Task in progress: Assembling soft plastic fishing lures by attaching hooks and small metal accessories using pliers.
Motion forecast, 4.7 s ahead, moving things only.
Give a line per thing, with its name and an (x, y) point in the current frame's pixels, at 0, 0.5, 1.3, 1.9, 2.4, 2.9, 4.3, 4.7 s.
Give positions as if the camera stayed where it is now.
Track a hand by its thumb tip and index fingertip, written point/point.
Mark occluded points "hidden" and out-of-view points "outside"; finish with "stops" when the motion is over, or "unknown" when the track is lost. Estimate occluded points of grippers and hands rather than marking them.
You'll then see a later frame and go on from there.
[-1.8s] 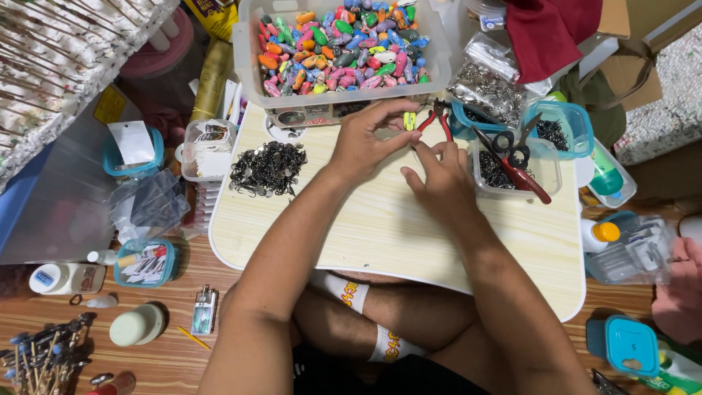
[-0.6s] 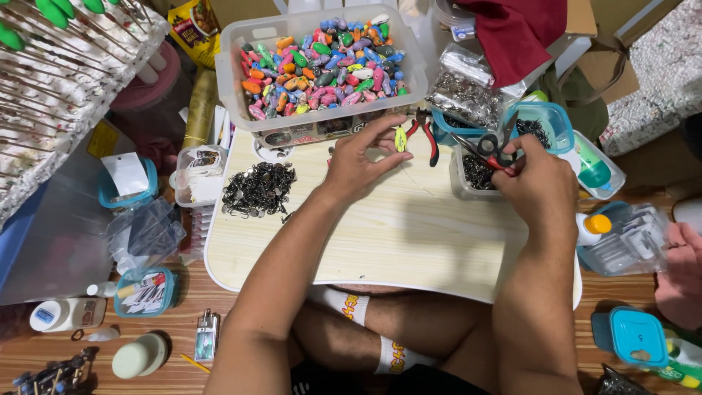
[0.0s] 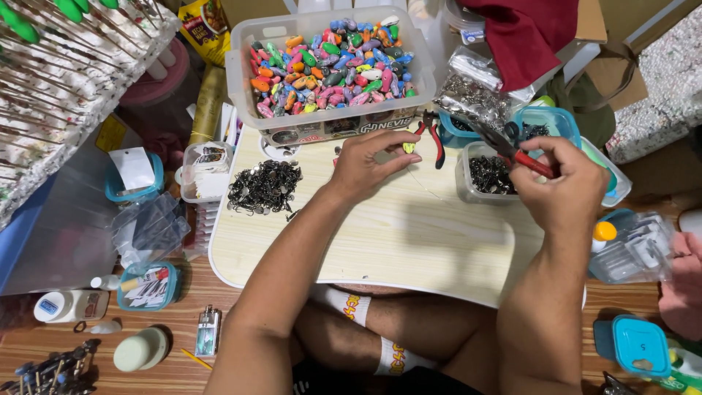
yellow soft plastic lure: (408, 146) (410, 136) (414, 139) (416, 144) (415, 150) (417, 157) (403, 139) (405, 135)
red-handled needle-nose pliers: (516, 155) (433, 160) (449, 164) (446, 173) (447, 177) (444, 182) (440, 165) (420, 175)
left hand: (416, 161)/(418, 139) (416, 152)/(417, 126) (417, 159)/(421, 134) (420, 166)/(426, 140) (417, 170)/(424, 146) (415, 176)/(424, 156) (409, 155)/(413, 127) (409, 151)/(411, 123)
right hand: (517, 164)/(527, 149) (438, 169)/(419, 155) (437, 179)/(425, 173) (434, 181)/(430, 176) (433, 184)/(429, 169) (431, 189)/(425, 176) (429, 173)/(430, 178) (414, 186)/(422, 160)

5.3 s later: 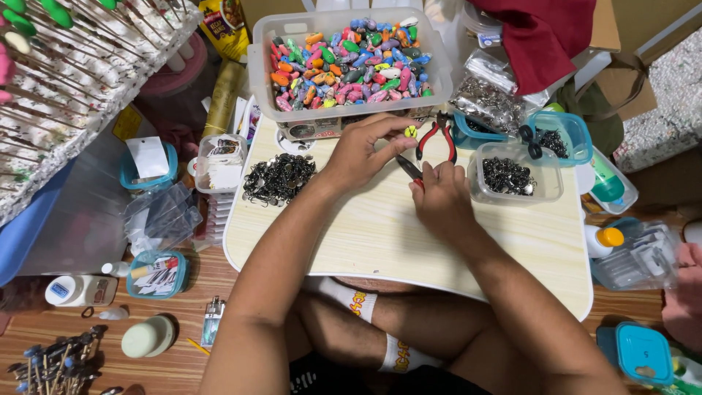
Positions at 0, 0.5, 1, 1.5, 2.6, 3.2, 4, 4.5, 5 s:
yellow soft plastic lure: (411, 132) (424, 148) (426, 153) stops
left hand: (411, 145)/(416, 125) (422, 159)/(428, 139) (423, 163)/(426, 146) (424, 166)/(428, 142) (424, 162)/(425, 134) (421, 164)/(428, 127) (421, 164)/(427, 145) stops
right hand: (413, 188)/(424, 165) (432, 158)/(434, 150) (434, 165)/(433, 161) (435, 163)/(434, 159) (436, 160)/(437, 151) (433, 159)/(432, 148) (434, 166)/(436, 151) (433, 167)/(436, 157) (437, 165)/(440, 152)

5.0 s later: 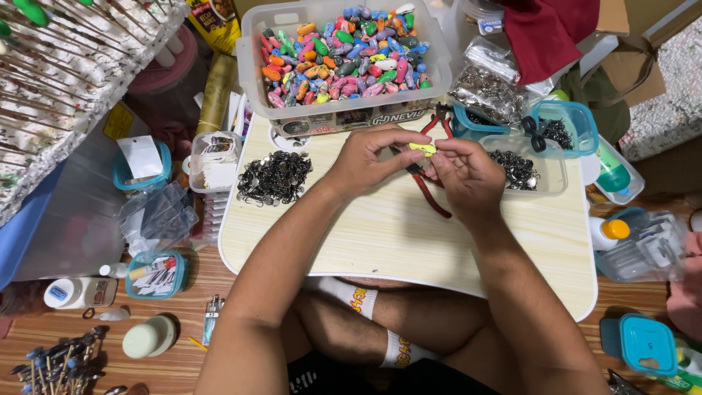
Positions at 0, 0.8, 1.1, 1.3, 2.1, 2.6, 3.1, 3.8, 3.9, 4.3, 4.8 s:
yellow soft plastic lure: (423, 148) (424, 148) (423, 148) (423, 148) (423, 148) (424, 145) (412, 143) (406, 126) (409, 133) stops
red-handled needle-nose pliers: (423, 181) (423, 181) (423, 181) (423, 181) (423, 181) (423, 181) (422, 180) (487, 152) (492, 149) (478, 149) (475, 151)
left hand: (419, 157)/(426, 140) (420, 157)/(426, 140) (419, 160)/(427, 140) (419, 158)/(426, 139) (418, 156)/(424, 140) (416, 147)/(423, 129) (421, 165)/(421, 130) (415, 146)/(414, 107) (417, 150)/(416, 118) (419, 157)/(422, 129) (419, 159)/(422, 132)
right hand: (437, 157)/(440, 144) (435, 158)/(439, 144) (434, 161)/(437, 146) (433, 161)/(439, 148) (433, 161)/(438, 148) (427, 161)/(436, 151) (427, 212)/(444, 188) (480, 164)/(486, 158) (488, 162)/(491, 150) stops

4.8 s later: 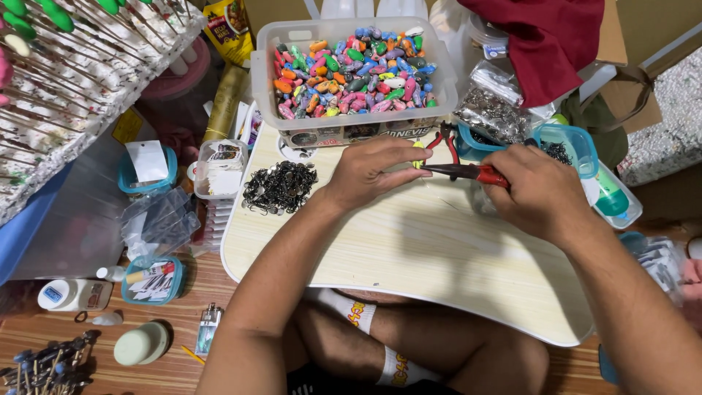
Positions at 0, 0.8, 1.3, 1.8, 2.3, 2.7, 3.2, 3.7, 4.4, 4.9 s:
yellow soft plastic lure: (418, 157) (416, 158) (415, 151) (417, 157) (415, 160) (416, 160) (416, 157) (415, 156) (392, 125) (396, 120)
red-handled needle-nose pliers: (478, 172) (478, 167) (476, 166) (476, 168) (473, 169) (475, 169) (474, 167) (473, 167) (452, 162) (417, 171)
left hand: (424, 178)/(428, 153) (423, 179)/(422, 159) (417, 169)/(418, 148) (420, 170)/(425, 149) (422, 178)/(421, 157) (423, 179)/(422, 156) (421, 175)/(421, 152) (418, 174)/(419, 152) (402, 151)/(396, 120) (391, 130)/(397, 106)
right hand: (491, 187)/(490, 169) (485, 161)/(502, 160) (489, 182)/(495, 165) (487, 183)/(484, 162) (485, 183)/(485, 164) (484, 182)/(489, 168) (482, 177)/(490, 161) (478, 174)/(493, 162) (464, 178)/(474, 154) (417, 191)/(430, 169)

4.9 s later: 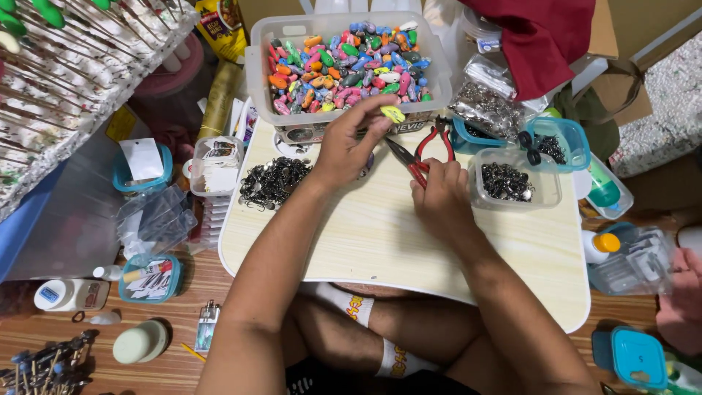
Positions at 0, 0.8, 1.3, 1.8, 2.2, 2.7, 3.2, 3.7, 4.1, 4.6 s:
yellow soft plastic lure: (392, 113) (414, 143) (426, 164) stops
red-handled needle-nose pliers: (414, 165) (411, 176) (413, 184) stops
left hand: (387, 123)/(392, 99) (410, 150)/(418, 135) (425, 173)/(432, 158) (422, 169)/(423, 160) (419, 166)/(423, 156) (421, 169)/(428, 159) (422, 176)/(431, 162) (423, 174)/(432, 159) (422, 173)/(431, 154) (421, 169)/(431, 151)
right hand: (414, 184)/(426, 162) (412, 179)/(428, 162) (432, 177)/(437, 163) (436, 174)/(439, 154) (431, 175)/(431, 164) (434, 178)/(439, 168) (437, 179)/(441, 167) (434, 180)/(439, 167) stops

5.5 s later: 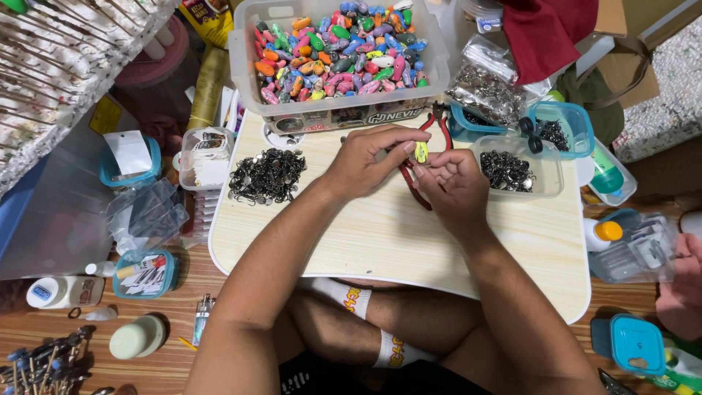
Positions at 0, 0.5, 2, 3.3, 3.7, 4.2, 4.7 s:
yellow soft plastic lure: (421, 151) (413, 143) (426, 151) (421, 155) (423, 154) (407, 136) (393, 119)
red-handled needle-nose pliers: (407, 173) (407, 173) (407, 173) (407, 173) (407, 173) (408, 169) (434, 162)
left hand: (412, 147)/(426, 136) (414, 161)/(421, 125) (417, 158)/(422, 141) (417, 158)/(415, 147) (415, 157)/(417, 142) (414, 154)/(410, 122) (402, 137)/(396, 101)
right hand: (421, 171)/(434, 163) (422, 168)/(436, 157) (428, 167)/(435, 146) (424, 170)/(432, 156) (426, 168)/(433, 150) (407, 199)/(420, 168) (436, 182)/(434, 172)

